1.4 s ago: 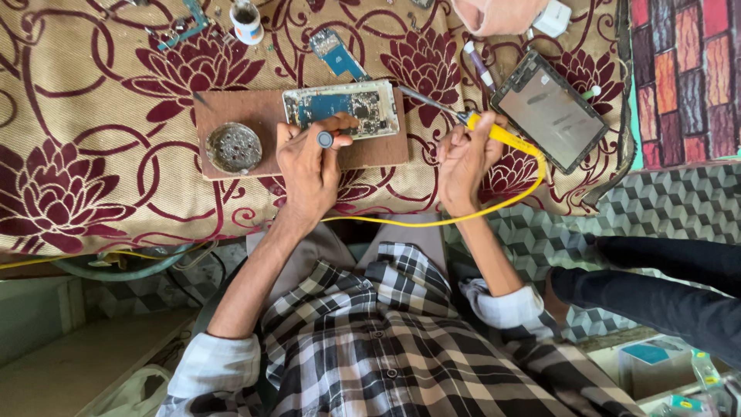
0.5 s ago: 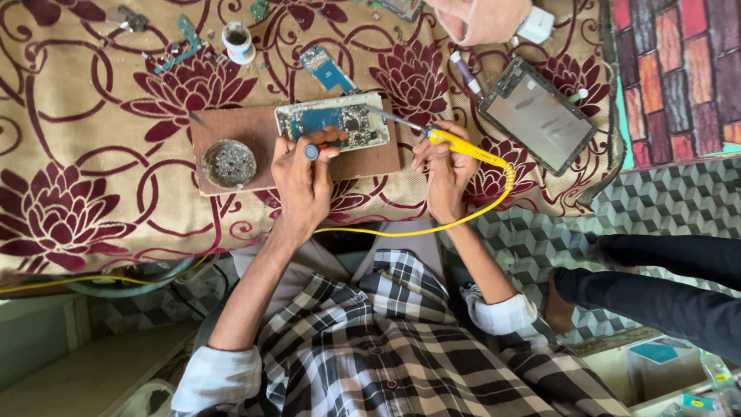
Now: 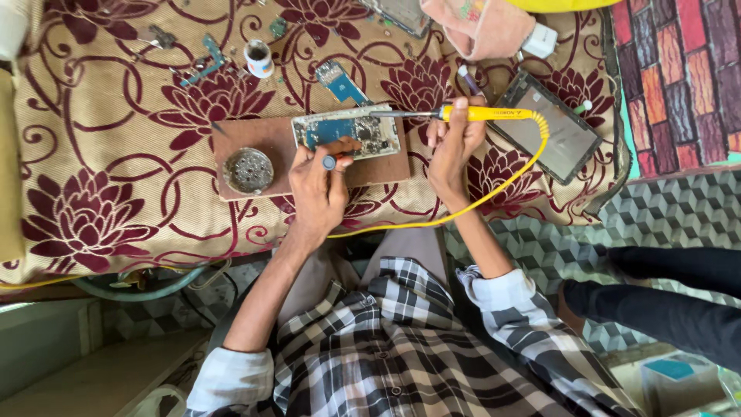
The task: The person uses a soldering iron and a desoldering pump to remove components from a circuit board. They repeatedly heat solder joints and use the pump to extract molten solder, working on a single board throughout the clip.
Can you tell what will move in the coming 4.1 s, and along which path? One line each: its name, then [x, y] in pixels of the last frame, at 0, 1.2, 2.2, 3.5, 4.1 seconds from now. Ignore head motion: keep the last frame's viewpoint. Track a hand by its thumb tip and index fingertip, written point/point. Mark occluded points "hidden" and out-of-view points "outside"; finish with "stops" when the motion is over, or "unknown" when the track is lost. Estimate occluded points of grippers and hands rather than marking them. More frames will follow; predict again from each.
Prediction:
yellow soldering iron: [461, 114] [414, 57] [424, 70] [432, 67] [418, 61]
orange screwdriver with grey cap: [330, 162] [336, 165] [335, 162] [335, 162] [295, 131]
left hand: [342, 158]/[346, 149] [342, 157]/[349, 151] [337, 161]/[346, 152] [329, 173]/[344, 153] [311, 145]/[314, 131]
right hand: [462, 102]/[451, 112] [388, 62]/[407, 83] [399, 70]/[410, 89] [413, 64]/[420, 87] [403, 65]/[419, 87]

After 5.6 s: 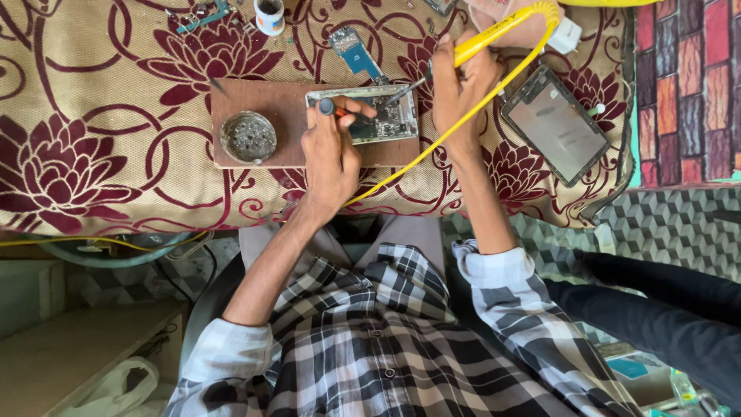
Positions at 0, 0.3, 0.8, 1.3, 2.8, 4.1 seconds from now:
yellow soldering iron: [461, 54] [457, 40] [455, 65] [464, 89] [493, 133] [479, 142]
orange screwdriver with grey cap: [330, 108] [326, 109] [323, 108] [321, 110] [345, 115] [347, 126]
opened white phone with blue circuit board: [361, 115] [361, 118] [365, 122] [367, 122] [367, 122] [376, 110]
left hand: [337, 129]/[342, 91] [334, 128]/[325, 86] [332, 129]/[337, 94] [332, 123]/[339, 99] [351, 125]/[357, 101] [362, 123]/[369, 124]
right hand: [443, 42]/[448, 72] [435, 34]/[441, 58] [430, 56]/[444, 83] [447, 75]/[448, 98] [497, 115]/[484, 141] [471, 143]/[474, 129]

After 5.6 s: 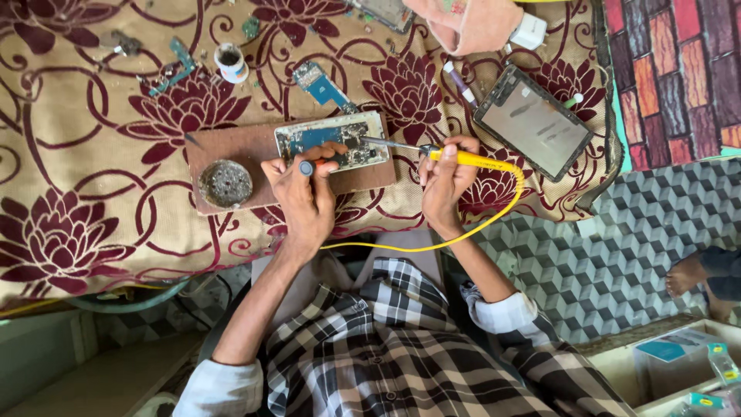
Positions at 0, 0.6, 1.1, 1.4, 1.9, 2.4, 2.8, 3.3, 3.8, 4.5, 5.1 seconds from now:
right hand: [451, 147]/[446, 145] [445, 144]/[442, 149] [449, 151]/[443, 152] [443, 151]/[440, 155] [443, 151]/[442, 156] [441, 147]/[441, 151] [443, 148]/[443, 154] [438, 154]/[439, 157] [438, 152]/[437, 156] stops

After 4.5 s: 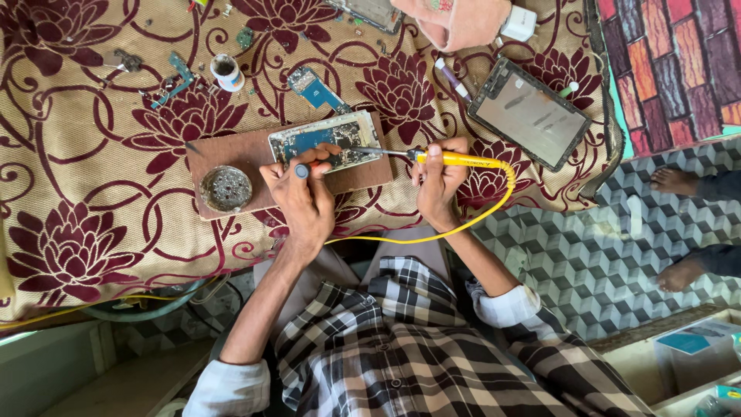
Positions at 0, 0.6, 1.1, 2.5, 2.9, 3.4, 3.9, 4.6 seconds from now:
yellow soldering iron: [438, 158] [441, 155] [436, 160] [433, 156] [431, 152] [405, 134] [403, 111] [403, 107]
orange screwdriver with grey cap: [304, 170] [313, 173] [305, 175] [308, 167] [308, 168] [303, 164] [301, 161] [296, 148]
opened white phone with blue circuit board: [325, 145] [324, 141] [321, 153] [318, 153] [319, 156] [315, 153] [315, 158] [315, 161]
right hand: [435, 148]/[434, 153] [438, 146]/[436, 152] [432, 148]/[432, 155] [429, 145]/[427, 151] [429, 142]/[428, 149] [385, 122]/[400, 138] [378, 103]/[391, 123] [378, 105]/[395, 122]

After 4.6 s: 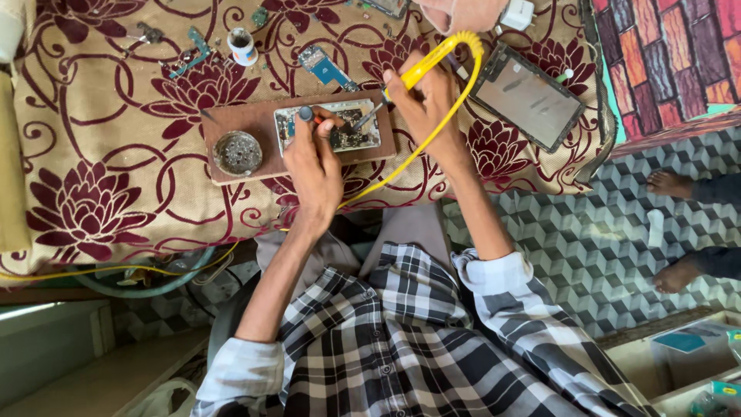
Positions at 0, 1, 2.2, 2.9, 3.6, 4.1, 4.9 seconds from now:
yellow soldering iron: [412, 76] [407, 82] [426, 96] [415, 90] [429, 86] [434, 105] [440, 131]
orange screwdriver with grey cap: [309, 115] [314, 109] [312, 115] [312, 115] [314, 115] [313, 119] [316, 131]
right hand: [388, 74]/[404, 92] [382, 74]/[403, 97] [407, 90]/[417, 117] [390, 81]/[407, 107] [410, 83]/[411, 111] [433, 90]/[431, 106] [440, 123]/[433, 124]

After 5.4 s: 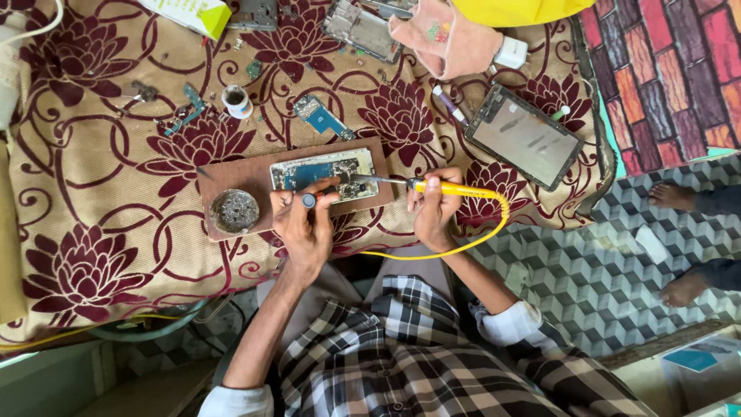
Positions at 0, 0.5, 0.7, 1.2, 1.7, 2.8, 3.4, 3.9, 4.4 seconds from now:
orange screwdriver with grey cap: [309, 199] [313, 201] [312, 200] [320, 200] [317, 198] [319, 196] [321, 197] [322, 200] [327, 201]

